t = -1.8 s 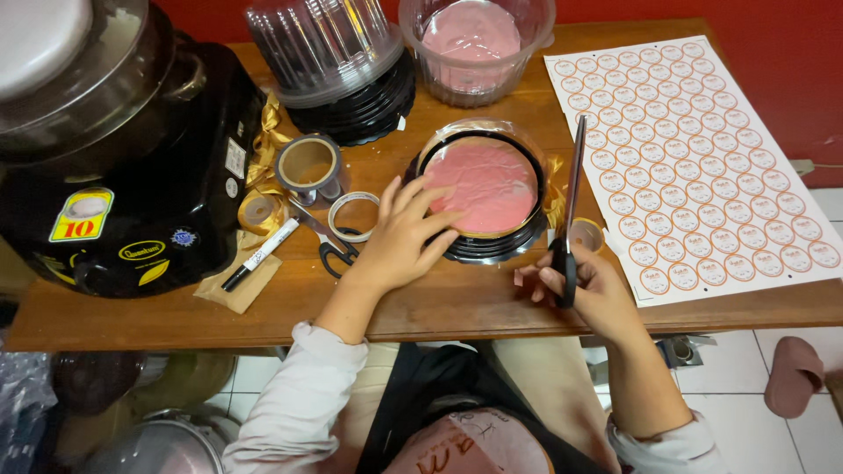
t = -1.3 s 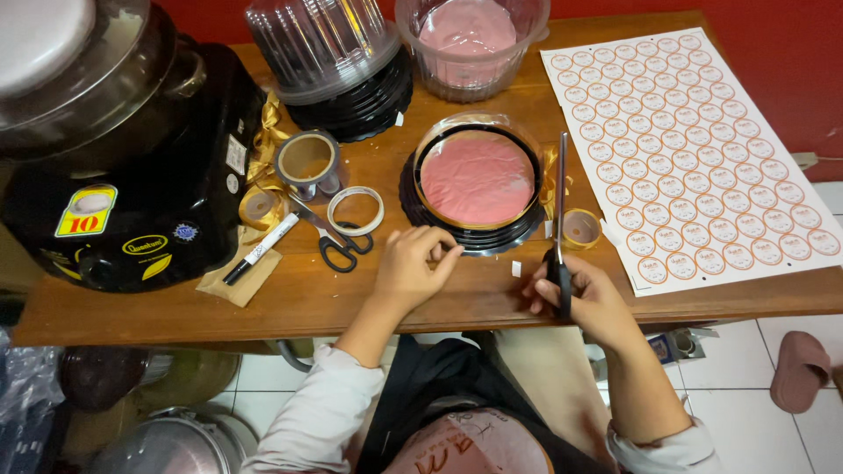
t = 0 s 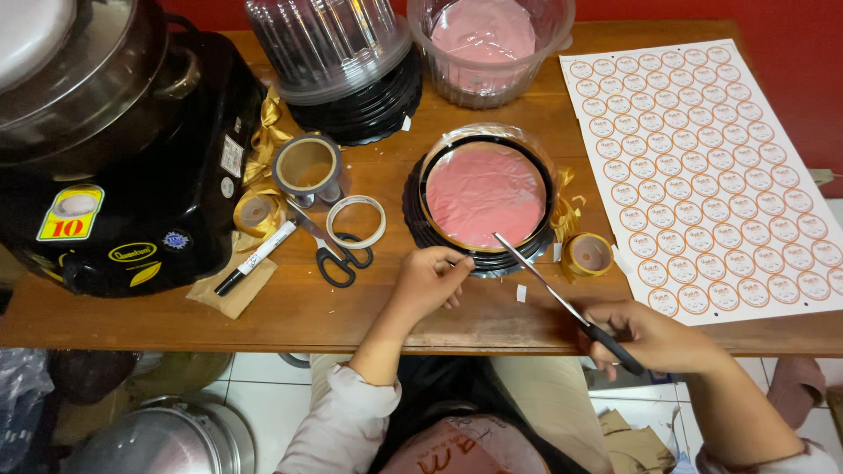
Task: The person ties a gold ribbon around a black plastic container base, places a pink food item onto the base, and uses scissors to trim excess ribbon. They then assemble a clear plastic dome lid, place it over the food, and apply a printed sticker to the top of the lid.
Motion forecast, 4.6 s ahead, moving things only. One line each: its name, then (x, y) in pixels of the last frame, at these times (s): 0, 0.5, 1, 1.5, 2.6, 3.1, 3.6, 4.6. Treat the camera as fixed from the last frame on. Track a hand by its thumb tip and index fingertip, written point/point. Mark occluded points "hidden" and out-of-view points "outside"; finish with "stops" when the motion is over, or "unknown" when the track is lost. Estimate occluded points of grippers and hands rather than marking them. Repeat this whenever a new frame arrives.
large black-handled scissors: (574, 313) (565, 330) (562, 312) (596, 298) (568, 305) stops
left hand: (471, 261)/(472, 270) (466, 261)/(467, 270) (466, 262)/(466, 272) (461, 248)/(462, 230) (474, 254)/(477, 232) stops
right hand: (585, 356)/(601, 354) (588, 360)/(595, 373) (583, 324)/(596, 360) (628, 319)/(612, 343) (582, 317)/(584, 346) stops

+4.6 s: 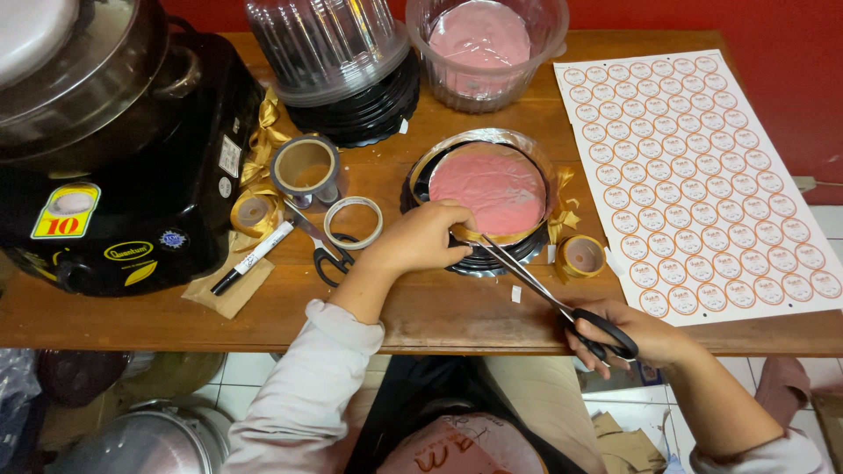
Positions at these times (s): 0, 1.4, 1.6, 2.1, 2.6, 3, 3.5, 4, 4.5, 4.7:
large black-handled scissors: (557, 304) (557, 303) (556, 304) (557, 304) (550, 306) (550, 304) (556, 302) (591, 314) (593, 124) (539, 146)
left hand: (467, 255)/(470, 236) (463, 247)/(462, 235) (464, 247)/(461, 237) (458, 250)/(456, 239) (458, 245)/(455, 236) (458, 241)/(457, 236) (459, 247)/(456, 241) (457, 242)/(465, 216) (461, 161)/(450, 125) (461, 168)/(449, 132)
right hand: (573, 317)/(572, 344) (571, 317)/(572, 345) (570, 318)/(571, 345) (572, 317)/(571, 344) (566, 319)/(570, 348) (561, 316)/(568, 344) (566, 316)/(575, 346) (613, 332)/(615, 362) (574, 172)/(596, 144) (537, 180)/(554, 154)

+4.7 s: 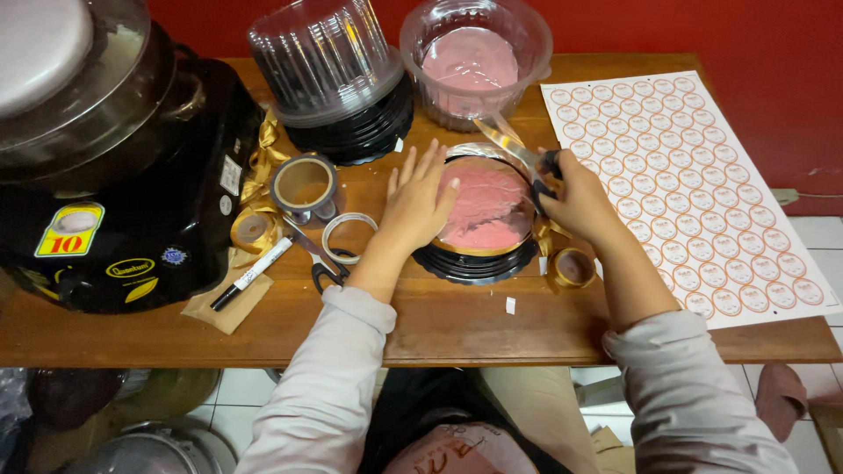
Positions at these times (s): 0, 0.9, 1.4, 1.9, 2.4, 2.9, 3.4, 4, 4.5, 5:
large black-handled scissors: (529, 162) (581, 149) (550, 167) (585, 330) (548, 310) (545, 300) (544, 302) (495, 315) (457, 294) (453, 292)
left hand: (456, 183)/(444, 150) (417, 188)/(422, 151) (436, 206)/(428, 164) (453, 283)/(454, 284) (457, 268)/(461, 274) (458, 272)/(458, 278) (459, 274)/(459, 278) (402, 245)/(397, 254) (406, 225)/(398, 243) (410, 229)/(402, 244)
right hand: (528, 194)/(544, 170) (566, 188)/(584, 164) (544, 203)/(557, 177) (609, 350)/(595, 366) (560, 315)/(570, 345) (558, 311)/(575, 332) (558, 320)/(581, 332) (512, 326)/(513, 364) (465, 296)/(462, 336) (455, 299)/(458, 334)

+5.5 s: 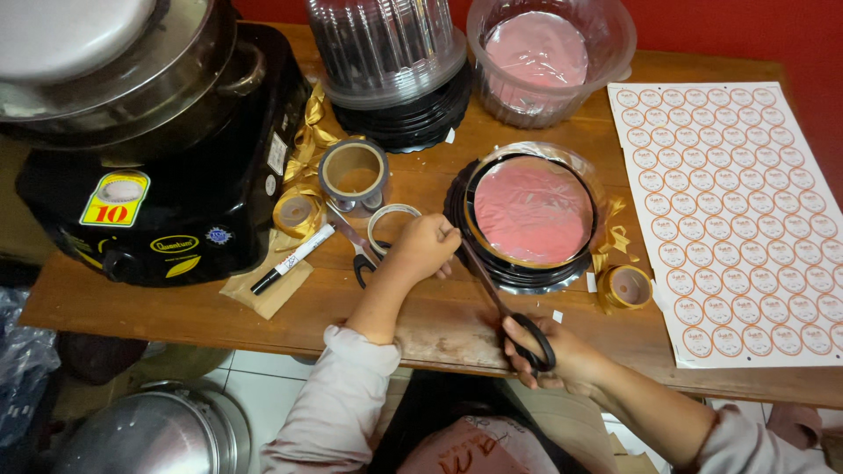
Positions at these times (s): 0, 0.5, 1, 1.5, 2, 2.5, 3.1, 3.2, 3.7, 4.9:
large black-handled scissors: (504, 311) (619, 303) (632, 298) (668, 237) (666, 332) (551, 350) (550, 349) (550, 350) (530, 353) (488, 305)
round pink cake container with black base and gold ribbon: (524, 217) (524, 217) (526, 219) (532, 228) stops
left hand: (457, 232)/(448, 246) (436, 169)/(441, 149) (454, 137)/(476, 139) (444, 236)/(452, 216) (475, 277)/(473, 289) (476, 279)/(478, 293) (479, 282)/(474, 296) (478, 281)/(474, 297) (453, 226)/(443, 236) (456, 220)/(453, 234)
right hand: (506, 321)/(508, 352) (605, 323)/(568, 328) (592, 294)/(573, 296) (630, 237)/(613, 247) (726, 383)/(681, 402) (561, 361)/(570, 394) (553, 366)/(574, 399) (552, 369)/(574, 396) (544, 368)/(551, 408) (485, 314)/(481, 348)

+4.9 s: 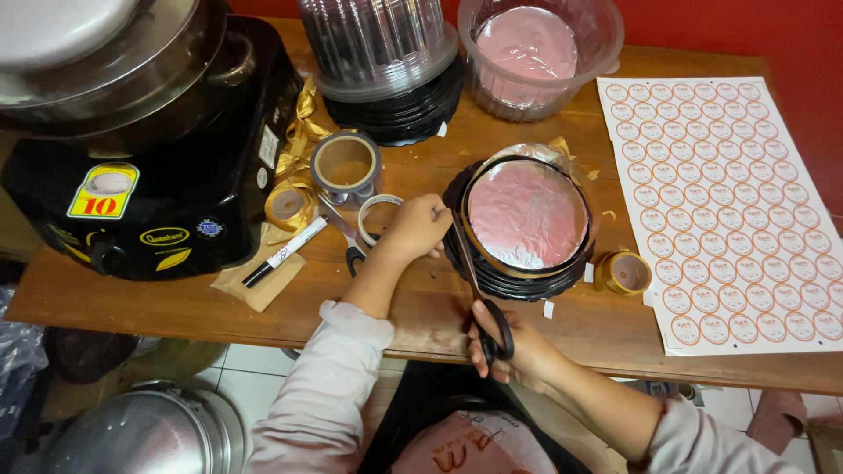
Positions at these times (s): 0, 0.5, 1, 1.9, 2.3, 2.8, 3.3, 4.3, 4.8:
large black-handled scissors: (478, 294) (481, 321) (683, 293) (660, 175) (708, 163) (551, 345) (538, 338) (707, 213) (672, 217)
left hand: (446, 210)/(443, 224) (427, 199)/(424, 213) (406, 181)/(400, 178) (446, 265)/(446, 236) (460, 289)/(449, 270) (468, 268)/(459, 282) (465, 273)/(464, 279) (401, 192)/(385, 215) (378, 191)/(387, 173)
right hand: (475, 302)/(471, 336) (482, 340)/(483, 367) (650, 298)/(619, 305) (627, 182)/(610, 205) (668, 194)/(655, 207) (562, 348)/(570, 391) (543, 348)/(556, 377) (700, 239)/(712, 246) (692, 246)/(700, 242)

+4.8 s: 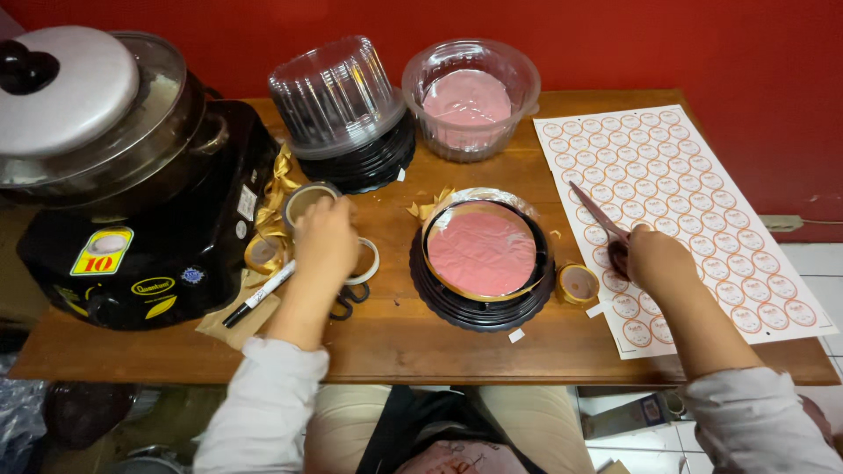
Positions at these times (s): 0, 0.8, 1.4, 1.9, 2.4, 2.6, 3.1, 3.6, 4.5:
round pink cake container with black base and gold ribbon: (481, 258) (485, 257) (480, 258) (480, 257) (468, 253) (470, 251) (465, 243) (467, 243) (451, 246)
left hand: (343, 230)/(349, 214) (479, 252)/(460, 213) (482, 255)/(467, 217) (457, 143)/(459, 145) (418, 175)/(420, 192) (419, 225)/(403, 210) (412, 214)/(410, 186) (429, 215)/(424, 181) (396, 245)/(385, 216)
right hand: (635, 253)/(643, 249) (486, 241)/(507, 201) (475, 277)/(478, 233) (549, 320)/(583, 275) (541, 251)/(551, 229) (525, 193)/(530, 182) (499, 183)/(493, 164) (500, 202)/(486, 173) (518, 218)/(514, 198)

